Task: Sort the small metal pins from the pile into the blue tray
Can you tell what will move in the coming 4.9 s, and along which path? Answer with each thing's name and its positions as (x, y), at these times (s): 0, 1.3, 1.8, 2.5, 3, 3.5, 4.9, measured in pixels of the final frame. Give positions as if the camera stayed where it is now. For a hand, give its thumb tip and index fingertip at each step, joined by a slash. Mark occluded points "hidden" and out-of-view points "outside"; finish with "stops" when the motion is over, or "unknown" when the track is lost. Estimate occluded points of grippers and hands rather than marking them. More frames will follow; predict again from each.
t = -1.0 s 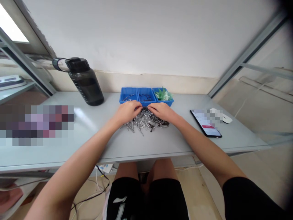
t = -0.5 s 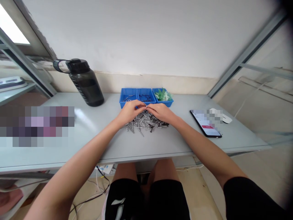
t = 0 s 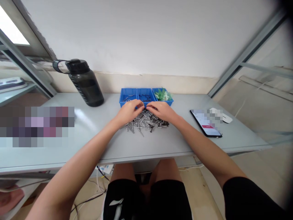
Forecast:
right hand: (147, 109)/(146, 109) (148, 109)/(146, 110) (148, 108)/(146, 109) (149, 106)/(148, 108) (148, 108)/(145, 108) (148, 107)/(147, 108) (146, 112)/(148, 115)

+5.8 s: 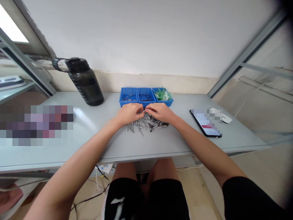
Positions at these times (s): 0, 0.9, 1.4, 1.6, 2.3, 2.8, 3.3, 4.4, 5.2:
silver metal pin: (144, 109) (145, 105) (145, 106) (145, 105) (127, 97) hidden hidden hidden hidden
left hand: (143, 113)/(140, 115) (140, 108)/(141, 109) (142, 108)/(141, 110) (141, 108)/(140, 109) (126, 101)/(124, 103) (140, 113)/(140, 114) (139, 113)/(140, 114) (141, 114)/(141, 116) (145, 112)/(143, 115)
right hand: (146, 111)/(145, 111) (150, 104)/(149, 105) (150, 105)/(148, 106) (149, 105)/(147, 106) (148, 112)/(146, 112) (148, 116)/(146, 114) (151, 114)/(148, 115) (155, 113)/(148, 113) (147, 109)/(145, 110)

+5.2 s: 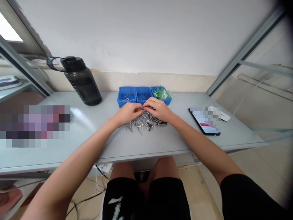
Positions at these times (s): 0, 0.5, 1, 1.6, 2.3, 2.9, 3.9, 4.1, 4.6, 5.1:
left hand: (143, 111)/(141, 114) (142, 109)/(142, 111) (140, 107)/(141, 107) (142, 106)/(142, 107) (143, 108)/(143, 108) (142, 108)/(143, 108) (141, 106)/(142, 107) (141, 105)/(143, 105) (142, 107)/(142, 107) (143, 107)/(144, 108)

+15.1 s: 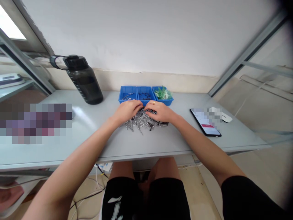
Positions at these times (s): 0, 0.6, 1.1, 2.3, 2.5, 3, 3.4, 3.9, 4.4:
left hand: (141, 107)/(142, 108) (140, 106)/(141, 107) (140, 107)/(142, 107) (142, 113)/(143, 113) stops
right hand: (147, 112)/(144, 112) (148, 112)/(143, 110) (148, 110)/(145, 108) (149, 108)/(148, 99) (150, 108)/(148, 99) (150, 108)/(147, 99) (150, 108)/(147, 99) (148, 115)/(147, 115) (149, 115)/(148, 116)

